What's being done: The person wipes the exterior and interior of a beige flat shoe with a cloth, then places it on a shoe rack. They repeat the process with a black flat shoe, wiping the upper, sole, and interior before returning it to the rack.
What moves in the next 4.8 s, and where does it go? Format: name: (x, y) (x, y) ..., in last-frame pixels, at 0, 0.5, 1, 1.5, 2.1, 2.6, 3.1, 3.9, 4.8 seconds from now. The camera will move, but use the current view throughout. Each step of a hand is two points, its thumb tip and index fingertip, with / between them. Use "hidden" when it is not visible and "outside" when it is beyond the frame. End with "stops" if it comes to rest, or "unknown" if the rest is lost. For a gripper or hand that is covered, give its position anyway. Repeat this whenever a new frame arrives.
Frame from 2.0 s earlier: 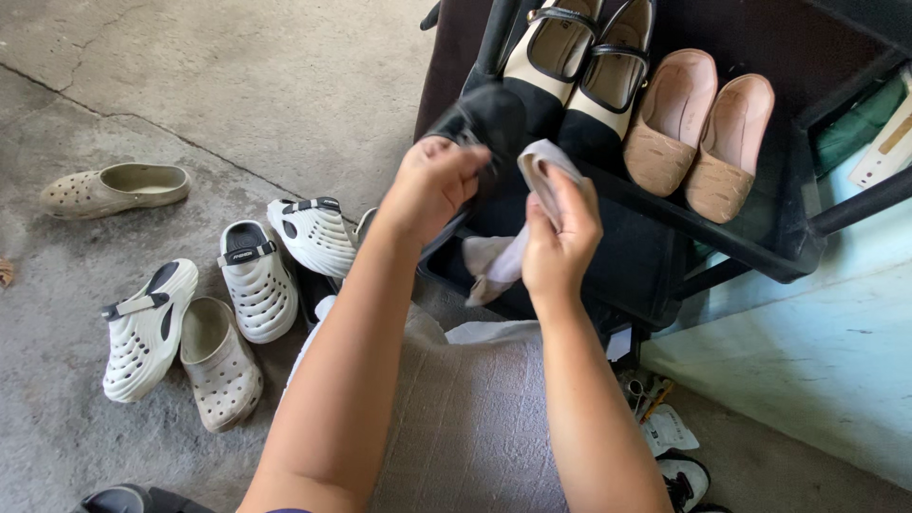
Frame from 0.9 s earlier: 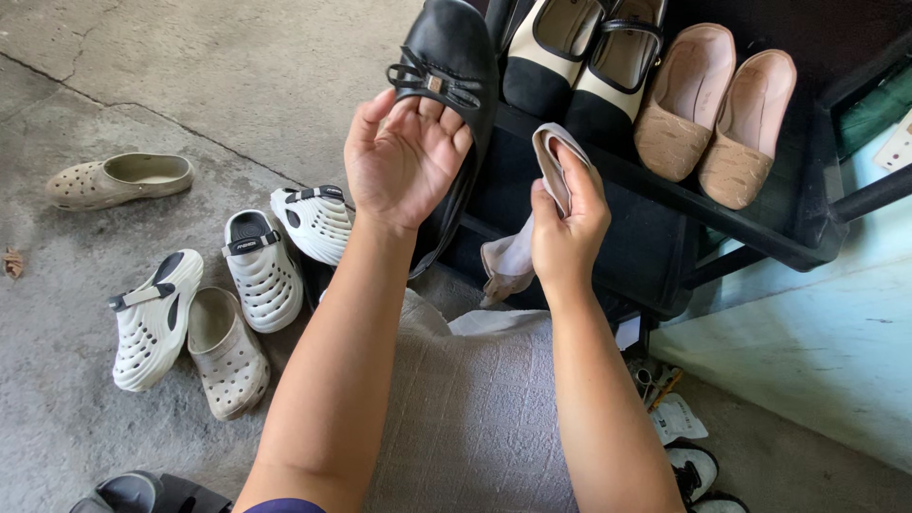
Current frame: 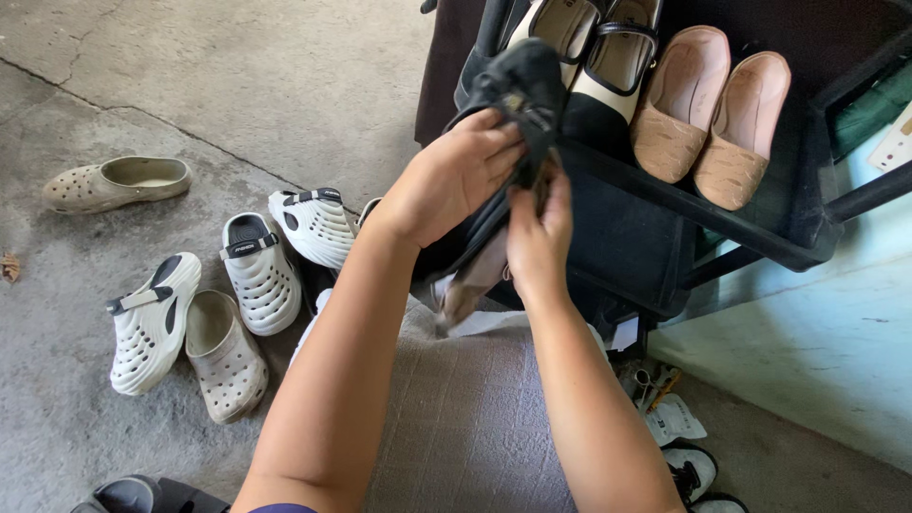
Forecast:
black flat shoe with bow: (510, 178) (641, 139) (656, 136) (644, 128) (641, 129) (631, 125) (626, 123) (664, 134) (657, 130)
light grey cloth: (484, 264) (543, 226) (555, 227) (554, 227) (551, 229) (549, 230) (542, 232) stops
left hand: (491, 137)/(517, 106) (479, 120)/(470, 106) (522, 144)/(519, 130) (545, 155)/(542, 145) (545, 156)/(539, 141) (541, 160)/(530, 152) (534, 175)/(526, 160) (412, 97)/(405, 105) (420, 118)/(409, 117)
right hand: (521, 186)/(539, 149) (623, 191)/(661, 170) (635, 192)/(680, 173) (608, 194)/(662, 171) (610, 193)/(657, 174) (603, 196)/(651, 175) (603, 188)/(654, 167) (644, 195)/(689, 177) (640, 194)/(686, 172)

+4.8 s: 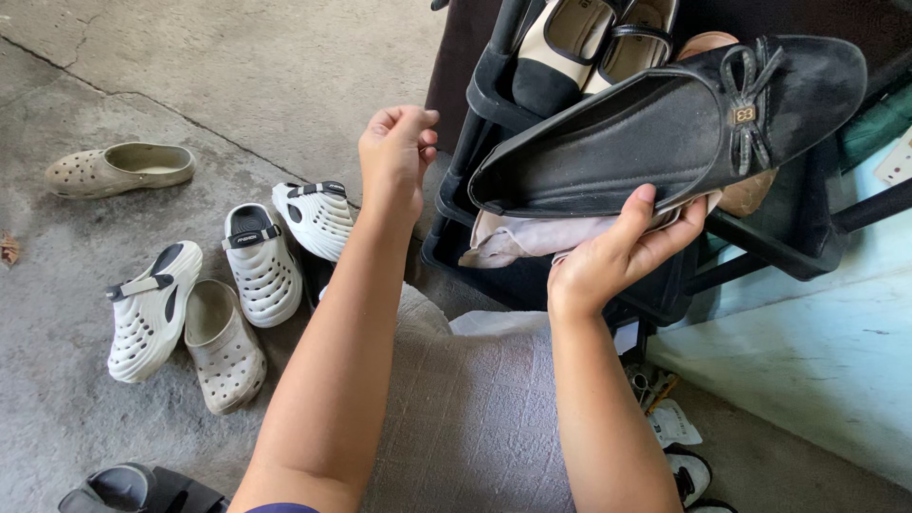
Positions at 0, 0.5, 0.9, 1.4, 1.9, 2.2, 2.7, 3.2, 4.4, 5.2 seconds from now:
black flat shoe with bow: (670, 133) (669, 128) (663, 127) (654, 124) (572, 123) (495, 115) (508, 115) (517, 133) (436, 177) (430, 180)
light grey cloth: (549, 232) (552, 232) (553, 233) (555, 232) (515, 243) (536, 218) (565, 195) (569, 196) (557, 191) (548, 192)
left hand: (429, 112)/(418, 111) (455, 114)/(456, 122) (468, 156)/(479, 141) (442, 133)/(457, 112) (520, 123)/(542, 99) (437, 93)/(483, 82) (496, 116)/(526, 142) (504, 127)/(552, 155) (530, 152)/(527, 198) (529, 163)/(516, 206)
right hand: (650, 197)/(697, 176) (648, 195)/(697, 176) (643, 194)/(695, 174) (638, 190)/(688, 170) (550, 177)/(598, 145) (557, 177)/(592, 147) (574, 168)/(581, 149) (576, 176)/(583, 163) (555, 182)/(563, 161) (549, 184)/(559, 165)

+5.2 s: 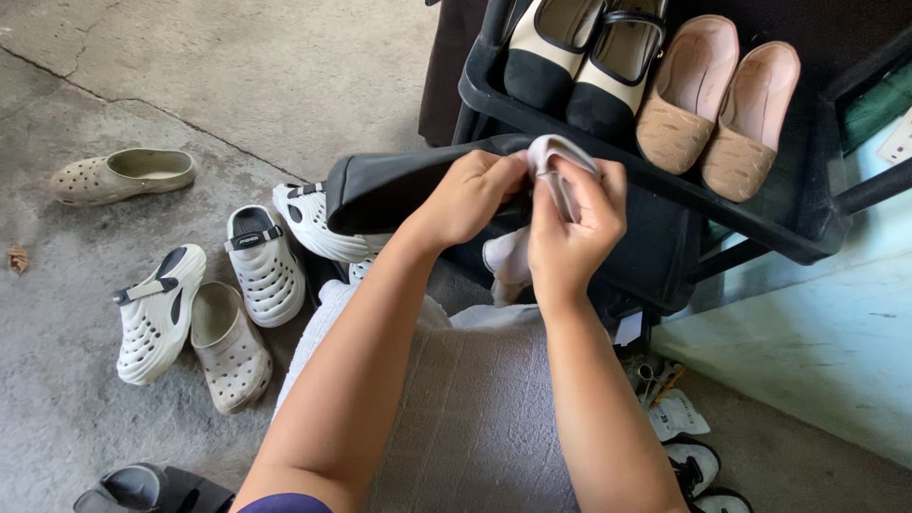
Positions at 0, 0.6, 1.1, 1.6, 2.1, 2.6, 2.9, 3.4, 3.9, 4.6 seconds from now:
black flat shoe with bow: (428, 177) (426, 173) (427, 170) (421, 158) (424, 163) (442, 134) (435, 130) (437, 135) (455, 104) (467, 111)
light grey cloth: (544, 185) (543, 190) (538, 213) (533, 233) (548, 225) (537, 184) (528, 177) (532, 184) (534, 203) (534, 208)
left hand: (526, 157)/(513, 201) (509, 128)/(500, 177) (531, 142)/(499, 194) (541, 157)/(492, 197) (522, 136)/(511, 179) (495, 113)/(480, 154) (487, 108)/(473, 151) (497, 118)/(490, 157) (465, 127)/(480, 126) (504, 129)/(484, 121)
right hand: (545, 177)/(555, 157) (543, 184)/(548, 168) (548, 179)/(552, 164) (561, 159)/(549, 167) (572, 155)/(583, 167) (520, 170)/(526, 154) (518, 178)/(518, 160) (523, 169)/(525, 152) (530, 164)/(539, 155) (538, 168)/(546, 157)

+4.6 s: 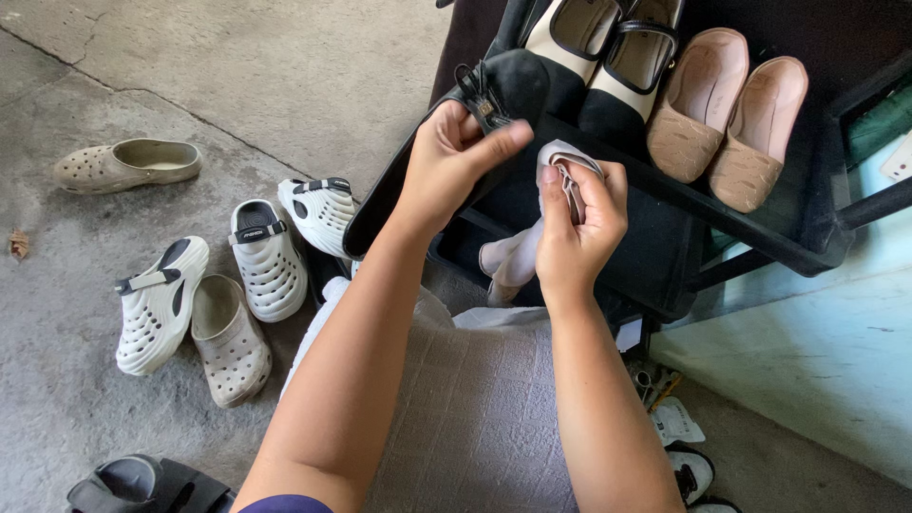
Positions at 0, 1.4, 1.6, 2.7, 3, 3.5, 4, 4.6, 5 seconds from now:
black flat shoe with bow: (477, 114) (475, 115) (493, 118) (447, 141) (434, 145) (454, 146) (518, 141) (510, 141) (508, 167)
light grey cloth: (542, 211) (528, 169) (542, 179) (542, 208) (537, 213) (555, 197) (550, 212) (506, 212) (536, 214)
left hand: (515, 132)/(494, 124) (491, 109)/(502, 145) (457, 93)/(494, 115) (464, 97)/(503, 150) (471, 100)/(506, 151) (536, 154)/(516, 192) (461, 94)/(505, 110) (428, 75)/(480, 115) (452, 75)/(500, 139)
right hand: (547, 172)/(554, 161) (528, 185)/(521, 160) (532, 174)/(534, 152) (551, 174)/(558, 152) (549, 174)/(553, 146) (568, 176)/(568, 155) (577, 171)/(577, 150) (510, 194)/(510, 187) (556, 178)/(560, 153)

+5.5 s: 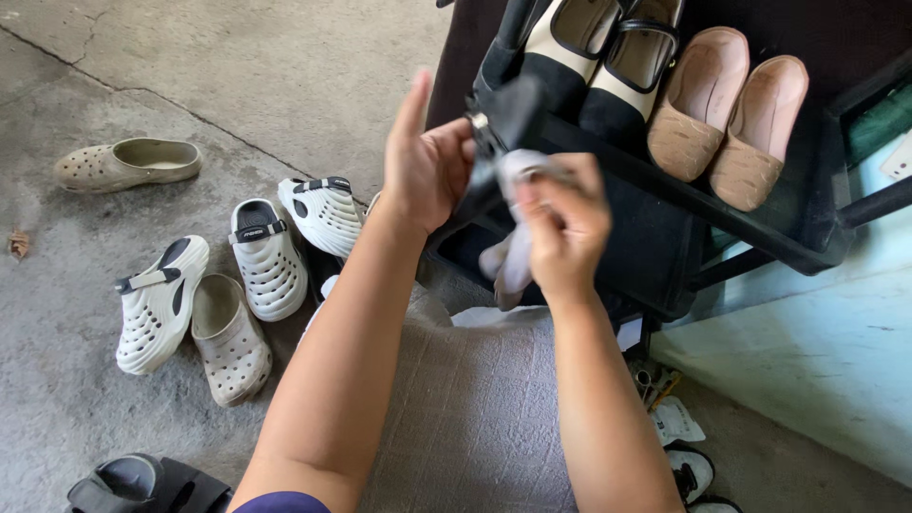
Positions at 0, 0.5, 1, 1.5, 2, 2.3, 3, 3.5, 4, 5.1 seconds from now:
black flat shoe with bow: (487, 157) (495, 165) (478, 146) (479, 146) (487, 146) (483, 147) (475, 136) (477, 152) (457, 157) (460, 162)
light grey cloth: (517, 214) (526, 215) (485, 185) (482, 192) (508, 206) (490, 193) (566, 213) (581, 207) (559, 182) (574, 194)
left hand: (415, 79)/(489, 129) (423, 82)/(503, 128) (381, 83)/(454, 105) (375, 83)/(443, 109) (413, 90)/(486, 116) (403, 89)/(472, 99) (524, 190)/(518, 199) (537, 208)/(543, 184) (526, 190)/(542, 157) (531, 196)/(530, 188)
right hand: (521, 187)/(517, 179) (528, 178)/(529, 171) (478, 194)/(478, 185) (468, 204)/(466, 188) (504, 188)/(505, 177) (483, 199)/(483, 184) (600, 162)/(613, 139) (620, 160)/(638, 136) (563, 168)/(567, 155) (585, 157)/(590, 144)

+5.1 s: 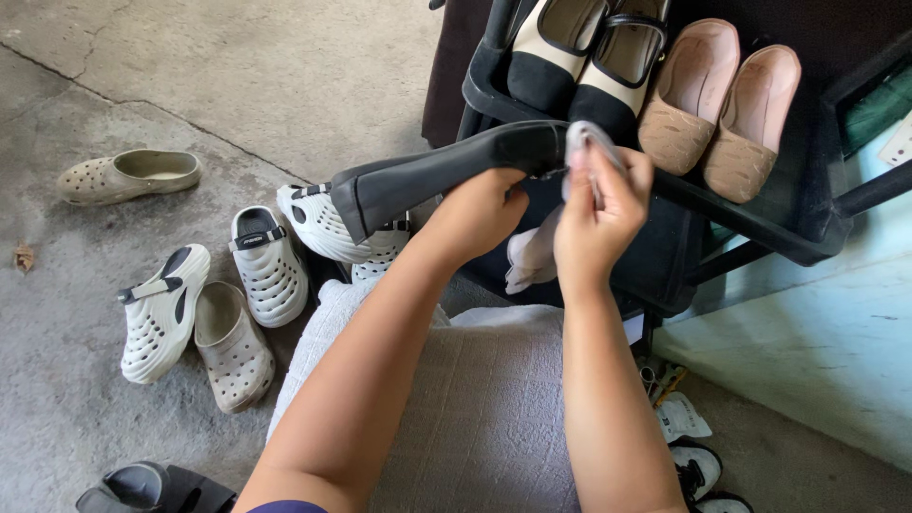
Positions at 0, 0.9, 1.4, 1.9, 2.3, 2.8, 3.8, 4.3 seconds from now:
black flat shoe with bow: (453, 164) (433, 152) (436, 149) (454, 142) (447, 146) (437, 163) (474, 115) (458, 121)
light grey cloth: (567, 192) (536, 180) (527, 173) (574, 200) (549, 193) (552, 191) (530, 201) (533, 177)
left hand: (525, 195)/(524, 188) (503, 191)/(499, 182) (505, 203)/(520, 184) (512, 181)/(513, 188) (508, 182)/(501, 192) (515, 192)/(500, 197) (429, 90)/(485, 102) (505, 133)/(504, 174)
right hand: (576, 155)/(581, 141) (528, 177)/(526, 168) (514, 179)/(513, 168) (592, 156)/(601, 143) (554, 160)/(560, 146) (559, 161)/(566, 140) (532, 165)/(537, 147) (529, 167)/(533, 145)

